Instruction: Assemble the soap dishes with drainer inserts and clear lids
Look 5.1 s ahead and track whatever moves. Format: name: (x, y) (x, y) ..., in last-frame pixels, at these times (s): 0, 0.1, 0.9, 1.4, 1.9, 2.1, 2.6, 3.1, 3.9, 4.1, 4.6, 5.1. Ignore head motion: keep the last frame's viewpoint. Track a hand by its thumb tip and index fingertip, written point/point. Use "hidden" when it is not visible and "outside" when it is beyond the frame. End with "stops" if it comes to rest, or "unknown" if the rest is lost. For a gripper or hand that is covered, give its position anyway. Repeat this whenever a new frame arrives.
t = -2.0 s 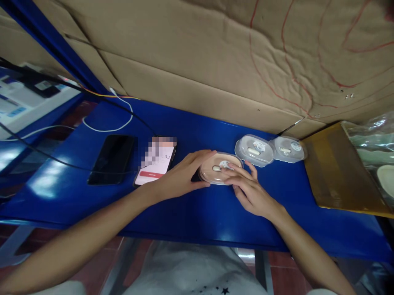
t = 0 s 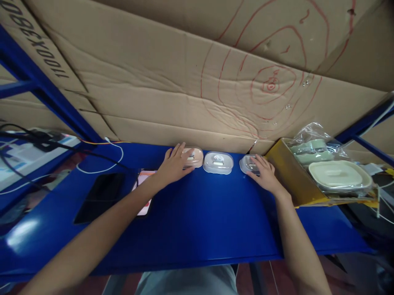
peach soap dish drainer insert: (192, 157) (189, 158) (189, 158) (191, 157) (191, 153) (187, 184) (187, 211) (184, 211) (184, 211) (185, 212) (185, 217) (144, 239)
grey soap dish drainer insert: (219, 163) (219, 163) (219, 163) (214, 161) (219, 155) (222, 182) (223, 210) stops
clear lid with sticker: (192, 155) (192, 155) (188, 187) (186, 183) stops
clear lid with sticker: (219, 161) (219, 161) (221, 186) stops
cream soap dish base: hidden hidden hidden hidden (187, 163) (187, 163) (187, 163) (190, 161) (184, 161) (186, 163) (195, 161) (183, 227)
left hand: (192, 167)/(193, 151) (194, 166)/(193, 149) (190, 192)/(193, 172) (191, 168)/(191, 157) (192, 162)/(188, 157) (188, 200)/(186, 188) (189, 219)/(191, 198) (187, 171)/(188, 161) (183, 187)/(186, 173) (180, 223)/(185, 192) (174, 235)/(180, 212) (134, 259)/(134, 230)
right hand: (247, 171)/(248, 158) (241, 171)/(243, 157) (223, 196)/(220, 173) (216, 171)/(214, 161) (220, 163)/(217, 159) (228, 197)/(220, 181) (231, 214)/(224, 197) (215, 173)/(210, 165) (202, 176)/(193, 164) (199, 171)/(187, 152) (204, 177)/(200, 153) (191, 242)/(183, 211)

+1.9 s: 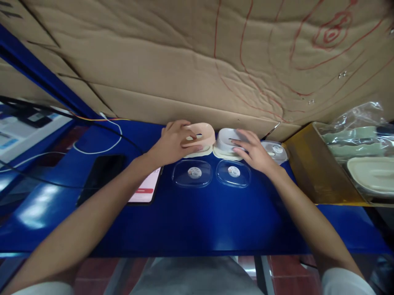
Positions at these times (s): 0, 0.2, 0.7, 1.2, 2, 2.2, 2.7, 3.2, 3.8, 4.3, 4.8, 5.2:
peach soap dish drainer insert: (198, 137) (194, 175) (194, 203) (190, 202) (190, 202) (191, 203) (191, 207) (146, 232) (186, 217) (186, 217) (188, 217) (189, 211)
grey soap dish drainer insert: (231, 142) (235, 176) (235, 208) stops
clear lid with sticker: (193, 173) (193, 173) (193, 173) (193, 173) (193, 173) (193, 173) (193, 173) (193, 173) (193, 173) (193, 173) (189, 172) (193, 212)
cream soap dish base: (197, 152) (197, 152) (197, 152) (197, 147) (190, 147) (193, 148) (205, 148) (189, 223) (184, 220) (184, 218) (184, 218) hidden
left hand: (199, 148)/(195, 142) (195, 193)/(192, 178) (195, 211)/(198, 189) (193, 159)/(195, 146) (189, 177)/(192, 160) (186, 216)/(192, 184) (180, 225)/(186, 204) (136, 256)/(134, 227) (180, 234)/(183, 211) (179, 238)/(183, 211) (177, 236)/(176, 205) (181, 233)/(166, 197)
right hand: (231, 151)/(228, 145) (240, 191)/(233, 173) (242, 209)/(235, 191) (225, 162)/(220, 152) (211, 166)/(201, 150) (207, 157)/(194, 135) (213, 167)/(210, 138) (198, 235)/(189, 205) (206, 237)/(198, 210) (207, 232)/(195, 213) (203, 184)/(192, 161) (211, 226)/(199, 202)

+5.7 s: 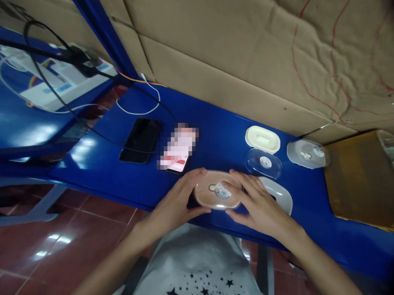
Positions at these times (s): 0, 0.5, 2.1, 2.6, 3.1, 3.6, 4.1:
peach soap dish drainer insert: (217, 190) (221, 137) (223, 135) stops
grey soap dish drainer insert: (277, 196) (277, 196) (255, 179) (268, 157) (248, 175) (244, 179) (242, 170)
clear lid with sticker: (219, 189) (222, 136) stops
clear lid with sticker: (263, 163) (263, 163) (263, 163) (263, 163) (263, 163) (270, 163) (274, 166)
cream soap dish base: (262, 139) (262, 139) (258, 135) (261, 140) (243, 177) (241, 180) (239, 171)
left hand: (208, 207)/(206, 172) (204, 198)/(206, 172) (234, 193)/(250, 162) (244, 182)/(250, 141) (229, 194)/(236, 167) (229, 196)/(237, 172) (231, 189)/(233, 156)
right hand: (230, 207)/(222, 185) (233, 155)/(231, 132) (256, 145)/(259, 133) (261, 167)/(265, 137) (256, 194)/(262, 160) (266, 183)/(270, 159) (270, 179)/(276, 159)

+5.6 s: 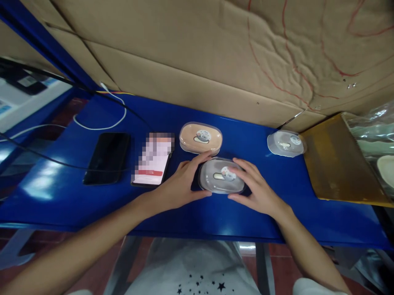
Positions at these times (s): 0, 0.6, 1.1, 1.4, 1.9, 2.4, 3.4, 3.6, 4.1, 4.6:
grey soap dish drainer insert: (221, 176) (222, 177) (240, 137) stops
grey soap dish drainer insert: (286, 144) (286, 144) (286, 144) (286, 144) (286, 153) (288, 153) (277, 150) (288, 145) (248, 204) (238, 201)
clear lid with sticker: (223, 175) (223, 175) (242, 135) stops
clear lid with sticker: (288, 142) (288, 142) (288, 142) (284, 142) (286, 149) (228, 181) (230, 178) (230, 177) (224, 165) (222, 162)
left hand: (210, 192)/(212, 151) (210, 193)/(217, 158) (205, 178)/(215, 161) (203, 174)/(212, 163) (212, 172)/(221, 166) (210, 173)/(218, 165) (214, 184)/(221, 179) (215, 194)/(225, 180) (213, 179)/(220, 168) (223, 224)/(234, 191)
right hand: (231, 195)/(230, 167) (230, 193)/(224, 169) (245, 151)/(246, 132) (273, 153)/(282, 132) (284, 157)/(290, 136) (225, 201)/(218, 173) (272, 158)/(269, 147) (281, 159)/(278, 146) (246, 223)/(237, 205) (267, 163)/(270, 148)

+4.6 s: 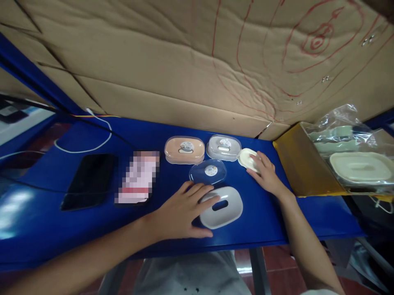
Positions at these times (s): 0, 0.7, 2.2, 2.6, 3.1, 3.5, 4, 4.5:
grey soap dish drainer insert: (221, 206) (229, 218) (222, 220) stops
cream soap dish base: (251, 161) (226, 234) (223, 223) stops
left hand: (211, 233)/(219, 199) (208, 222)/(216, 203) (213, 246)/(223, 205) (213, 243)/(225, 202) (215, 240)/(227, 200) stops
right hand: (249, 169)/(250, 155) (231, 229)/(242, 187) (233, 226)/(227, 208) (233, 226)/(228, 206) (233, 226)/(231, 202) stops

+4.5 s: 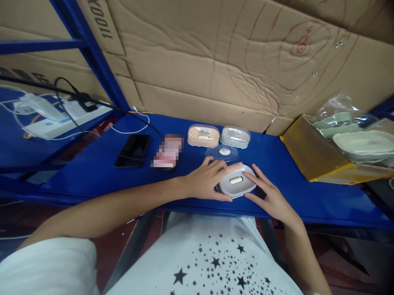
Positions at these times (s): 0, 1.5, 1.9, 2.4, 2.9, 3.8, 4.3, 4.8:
grey soap dish drainer insert: (236, 181) (240, 180) (240, 180) (239, 180) (236, 177) (237, 176) (241, 167) (238, 168)
clear lid with sticker: (222, 153) (222, 153) (222, 153) (222, 153) (222, 153) (218, 150) (233, 161) (236, 165)
left hand: (231, 201)/(240, 164) (226, 196)/(239, 167) (227, 196)/(240, 169) (226, 195)/(239, 171) (217, 163)/(221, 156) (221, 153)/(215, 145) (230, 172)/(229, 154) (228, 180)/(233, 158)
right hand: (247, 194)/(244, 173) (249, 196)/(244, 177) (249, 197)/(244, 178) (249, 197)/(244, 178) (246, 183)/(239, 163) (235, 178)/(230, 165) (243, 176)/(238, 153) (245, 174)/(239, 159)

